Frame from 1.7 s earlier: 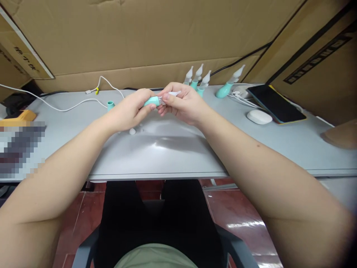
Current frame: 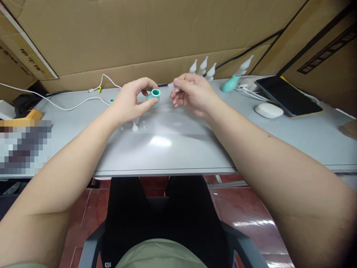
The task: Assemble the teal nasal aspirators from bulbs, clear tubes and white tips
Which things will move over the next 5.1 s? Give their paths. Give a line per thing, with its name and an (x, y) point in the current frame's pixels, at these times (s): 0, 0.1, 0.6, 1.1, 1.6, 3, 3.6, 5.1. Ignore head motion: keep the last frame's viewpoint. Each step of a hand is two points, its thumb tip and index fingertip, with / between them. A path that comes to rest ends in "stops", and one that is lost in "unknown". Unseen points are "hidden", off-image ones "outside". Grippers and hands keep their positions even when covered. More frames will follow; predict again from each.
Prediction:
teal bulb: (154, 96) (156, 100) (156, 105) hidden hidden (154, 112) stops
white tip: (177, 89) (179, 89) (174, 94) (174, 95) (164, 97) (159, 128) stops
clear tube: (171, 88) (172, 90) (167, 96) (164, 104) (161, 103) (156, 107) stops
left hand: (150, 100)/(156, 94) (152, 102)/(157, 97) (152, 108)/(154, 96) (162, 103)/(159, 104) (159, 107)/(157, 103) (153, 112)/(156, 107) (160, 105)/(151, 98) (161, 101)/(151, 98)
right hand: (163, 74)/(175, 84) (160, 78)/(173, 86) (157, 78)/(169, 88) (149, 92)/(165, 93) (148, 101)/(164, 102) (157, 134)/(158, 128) (149, 104)/(158, 100) (145, 105)/(160, 101)

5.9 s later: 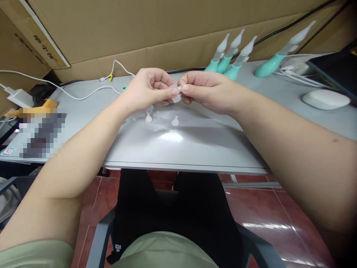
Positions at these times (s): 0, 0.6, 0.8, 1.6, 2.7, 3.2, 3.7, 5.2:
clear tube: (176, 94) (176, 91) (175, 93) (176, 91) (175, 95) (175, 98) (173, 96) (169, 108)
left hand: (187, 91)/(173, 88) (184, 86)/(172, 85) (185, 88)/(172, 86) (187, 91)/(171, 85) (186, 100)/(170, 89) (181, 102)/(170, 93) (177, 97)/(171, 92) (164, 111)/(174, 104)
right hand: (168, 87)/(181, 95) (167, 83)/(182, 88) (166, 86)/(182, 92) (168, 87)/(181, 83) (170, 92)/(183, 91) (168, 94)/(182, 93) (168, 95)/(180, 92) (182, 107)/(181, 106)

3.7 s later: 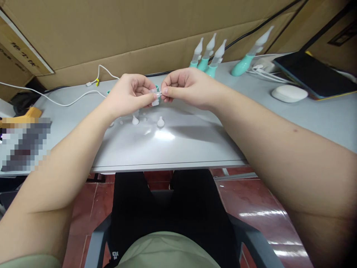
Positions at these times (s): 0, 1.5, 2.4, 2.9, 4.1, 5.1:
white tip: (161, 122) (161, 122) (161, 122) (161, 122) (154, 83) (154, 85)
clear tube: (155, 98) (154, 110) (155, 109) hidden (156, 108) (156, 108)
left hand: (159, 99)/(153, 94) (150, 113)/(159, 105) (147, 112)/(155, 106) (160, 119)/(166, 118) (153, 87)/(146, 96) (148, 92)/(146, 98)
right hand: (150, 97)/(162, 94) (167, 107)/(166, 106) (162, 109)/(165, 107) (163, 107)/(165, 107) (143, 86)/(154, 89) (145, 86)/(149, 92)

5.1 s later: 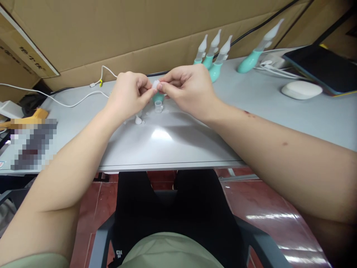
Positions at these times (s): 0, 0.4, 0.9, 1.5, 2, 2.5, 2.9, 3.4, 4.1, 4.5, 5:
white tip: (156, 85) (155, 89) (159, 112) (158, 118) stops
left hand: (150, 91)/(148, 98) (151, 94)/(149, 100) (148, 113)/(159, 114) (152, 107)/(160, 108) (120, 88)/(114, 87) (115, 123)/(109, 112) (117, 130)/(114, 117) (119, 114)/(122, 113) (116, 116)/(116, 114) (114, 118)/(111, 115) (117, 124)/(114, 119)
right hand: (148, 85)/(151, 92) (148, 93)/(166, 88) (170, 110)/(168, 110) (172, 118)/(168, 118) (176, 108)/(174, 109) (132, 120)/(129, 127) (121, 125)/(127, 132) (130, 104)/(126, 114) (132, 108)/(128, 115) (134, 108)/(129, 115) (129, 106)/(125, 108)

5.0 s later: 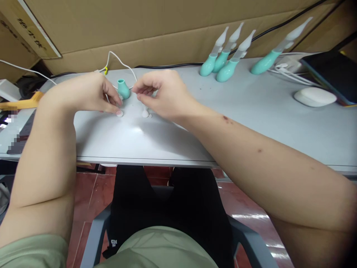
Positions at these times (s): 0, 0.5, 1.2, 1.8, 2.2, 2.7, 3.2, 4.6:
white tip: (120, 112) (132, 78) (135, 83) (136, 89) (137, 92) (137, 91) (136, 84) (136, 85)
left hand: (123, 115)/(119, 110) (142, 83)/(132, 78) (147, 94)/(126, 87) (146, 102)/(130, 93) (166, 104)/(158, 97) (133, 100)/(127, 90) (136, 91)/(134, 80) (140, 93)/(135, 81)
right hand: (138, 96)/(134, 99) (131, 81)/(141, 72) (123, 69)/(141, 79) (125, 73)/(142, 85) (128, 95)/(141, 87) (125, 91)/(142, 88) (127, 85)/(139, 87) (126, 85)/(141, 88)

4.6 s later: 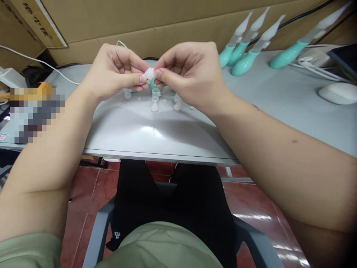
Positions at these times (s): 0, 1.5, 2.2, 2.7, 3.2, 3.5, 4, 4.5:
white tip: (150, 74) (148, 84) (129, 108) stops
clear tube: (128, 94) (128, 94) (128, 94) (128, 94) (128, 92) (127, 92) (127, 78) (142, 71)
small clear valve cap: hidden hidden hidden hidden hidden hidden (146, 84) (147, 74)
left hand: (154, 82)/(148, 70) (141, 89)/(141, 78) (132, 109)/(127, 108) (131, 85)/(128, 83) (133, 102)/(127, 95) (133, 102)/(128, 97) (136, 90)/(137, 79) (154, 78)/(143, 75)
right hand: (139, 74)/(155, 77) (133, 80)/(155, 82) (147, 93)/(146, 106) (147, 104)/(149, 110) unknown

